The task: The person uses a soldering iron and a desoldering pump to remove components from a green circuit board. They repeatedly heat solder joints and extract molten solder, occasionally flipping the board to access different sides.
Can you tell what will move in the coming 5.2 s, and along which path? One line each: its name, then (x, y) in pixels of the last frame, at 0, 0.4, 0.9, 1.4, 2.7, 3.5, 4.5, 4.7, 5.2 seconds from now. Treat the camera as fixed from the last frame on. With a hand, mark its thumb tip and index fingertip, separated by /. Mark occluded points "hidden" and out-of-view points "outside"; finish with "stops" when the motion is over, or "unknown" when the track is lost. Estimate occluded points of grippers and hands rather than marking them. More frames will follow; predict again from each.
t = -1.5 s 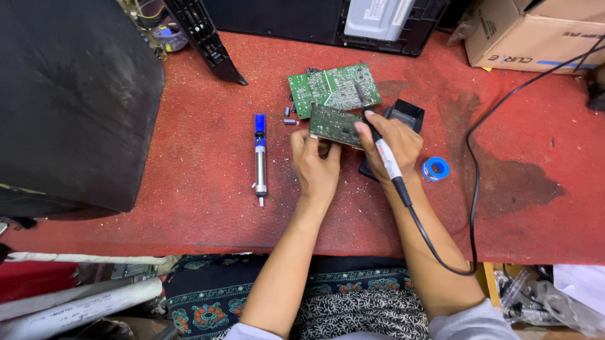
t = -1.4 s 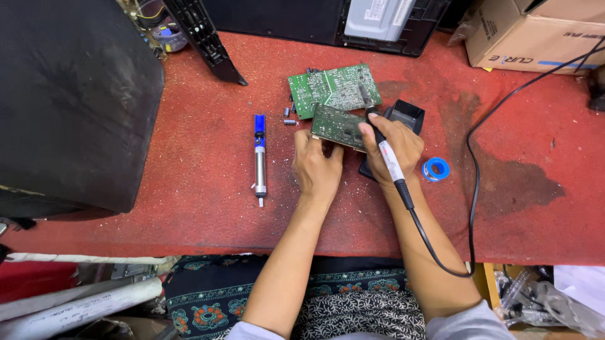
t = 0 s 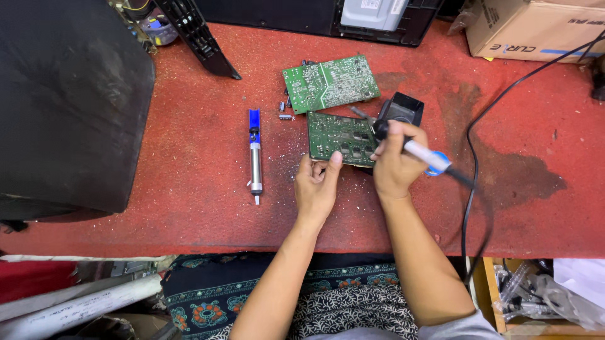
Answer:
white and black soldering iron: (412, 147) (433, 140) (428, 135) (415, 154) (391, 144) (407, 106) (410, 101) stops
left hand: (337, 155)/(328, 153) (342, 162)/(331, 156) (347, 164)/(336, 161) (348, 161)/(337, 162) stops
right hand: (395, 124)/(391, 126) (436, 122)/(400, 125) (427, 117)/(397, 130) (409, 144)/(389, 145) (365, 130)/(369, 138) (390, 90)/(374, 113) (395, 84)/(377, 109) stops

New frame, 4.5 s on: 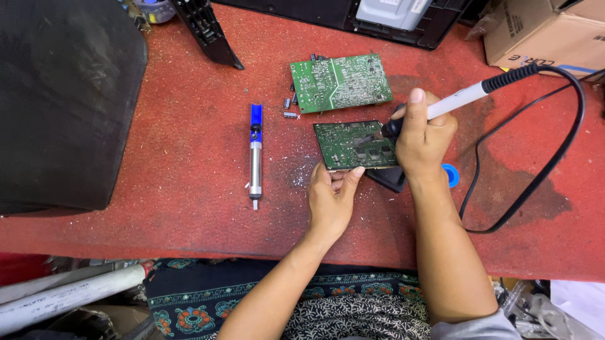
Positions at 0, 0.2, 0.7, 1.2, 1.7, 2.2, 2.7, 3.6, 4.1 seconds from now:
white and black soldering iron: (433, 110) (433, 111) (432, 106) (451, 150) (452, 169) (435, 169) (441, 170) (439, 163) (443, 159)
left hand: (361, 168)/(346, 168) (361, 168)/(346, 169) (361, 168)/(346, 169) (353, 187)/(331, 172) (346, 180)/(303, 130) (352, 202)/(321, 135) (342, 198)/(323, 146) (344, 200)/(316, 137) (345, 199)/(316, 137)
right hand: (419, 91)/(395, 116) (417, 91)/(394, 116) (417, 87)/(395, 113) (430, 130)/(425, 133) (430, 152)/(424, 156) (408, 154)/(407, 158) (414, 155)/(412, 161) (412, 150)/(409, 155) (416, 145)/(411, 149)

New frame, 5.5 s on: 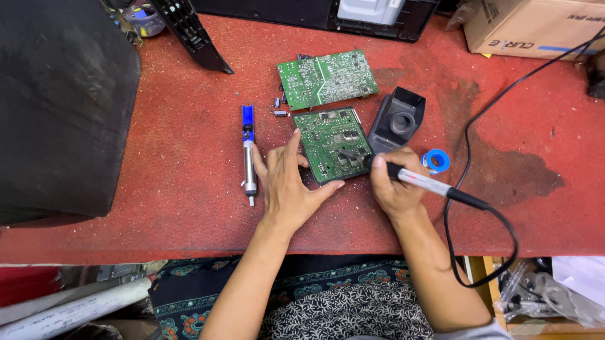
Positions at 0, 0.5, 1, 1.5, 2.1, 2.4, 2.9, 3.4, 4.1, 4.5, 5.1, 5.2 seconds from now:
white and black soldering iron: (405, 176) (402, 188) (393, 187) (391, 182) (393, 178) (398, 175) (403, 179) (398, 176) (405, 171) (398, 173) (402, 171) (409, 170)
right hand: (376, 158)/(381, 157) (373, 168)/(378, 166) (365, 168)/(370, 166) (361, 165)/(367, 163) (366, 160)/(371, 158) (371, 158)/(376, 156) (375, 161)/(380, 161) (369, 160)/(374, 158) (377, 154)/(381, 153) (370, 156)/(374, 156) (373, 154)/(376, 155) (382, 152)/(384, 154)

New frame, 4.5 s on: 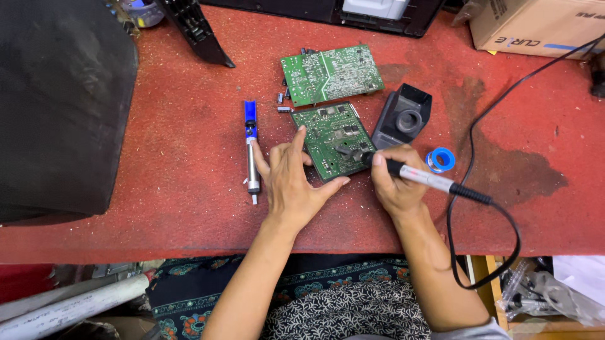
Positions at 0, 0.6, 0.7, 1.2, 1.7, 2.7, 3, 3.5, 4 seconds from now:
white and black soldering iron: (406, 172) (409, 170) (417, 169) (411, 170) (409, 167) (417, 162) (417, 162) (415, 165) (418, 143)
left hand: (341, 182)/(303, 126) (342, 183)/(302, 126) (342, 182)/(303, 127) (342, 182)/(302, 127) (342, 182)/(302, 127) (343, 182)/(303, 127) (343, 182)/(303, 127) (343, 183)/(300, 126) (331, 178)/(285, 125)
right hand: (377, 154)/(380, 155) (379, 152)/(383, 154) (389, 151)/(391, 152) (382, 153)/(384, 154) (380, 149)/(382, 151) (391, 146)/(394, 148) (392, 147)/(393, 150) (386, 150)/(388, 153) (389, 131)/(388, 136)

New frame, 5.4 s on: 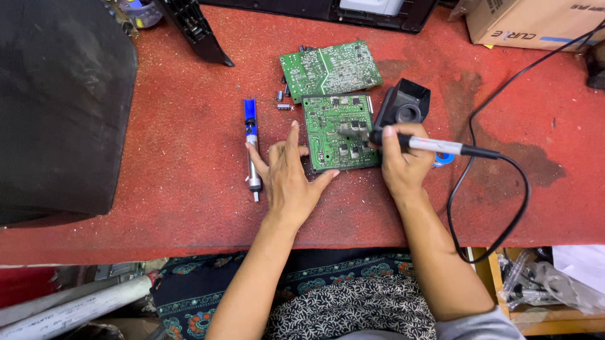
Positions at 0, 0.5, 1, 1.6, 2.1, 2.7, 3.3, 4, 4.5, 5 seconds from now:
white and black soldering iron: (415, 143) (418, 159) (395, 161) (407, 173) (396, 162) (409, 170) (397, 164) (432, 139) (426, 146) (423, 151)
left hand: (334, 177)/(294, 123) (334, 177)/(294, 123) (334, 178)/(295, 124) (339, 178)/(299, 123) (340, 180)/(301, 123) (341, 179)/(301, 123) (341, 179)/(301, 123) (346, 183)/(298, 122) (345, 180)/(312, 135) (347, 178)/(312, 135)
right hand: (386, 128)/(385, 133) (392, 142)/(392, 148) (367, 146)/(373, 139) (380, 155)/(385, 157) (369, 146)/(374, 143) (382, 150)/(387, 156) (370, 146)/(376, 146) (406, 123)/(405, 130) (400, 131)/(402, 141) (397, 134)/(399, 141)

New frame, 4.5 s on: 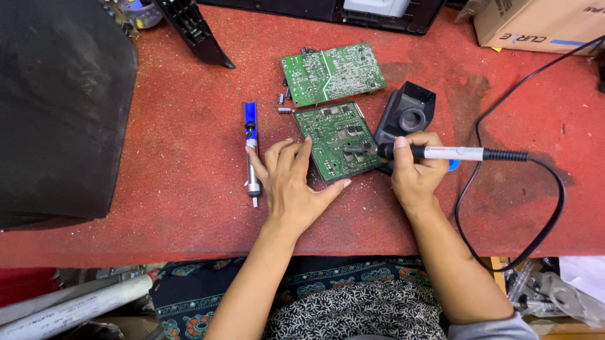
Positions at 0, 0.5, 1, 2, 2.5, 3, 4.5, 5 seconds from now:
white and black soldering iron: (429, 152) (426, 157) (418, 166) (405, 177) (406, 174) (406, 171) (410, 169) (411, 170)
blue and silver desoldering pump: (251, 153) (251, 153) (251, 153) (251, 153) (251, 153) (251, 153) (262, 91) (275, 100)
left hand: (346, 186)/(312, 140) (347, 184)/(312, 140) (347, 184)/(313, 142) (347, 182)/(315, 144) (346, 183)/(315, 145) (353, 191)/(314, 147) (231, 74)/(259, 61) (237, 75)/(280, 81)
right hand: (403, 136)/(405, 147) (399, 140)/(402, 147) (390, 148)/(394, 151) (379, 156)/(385, 162) (381, 151)/(387, 159) stops

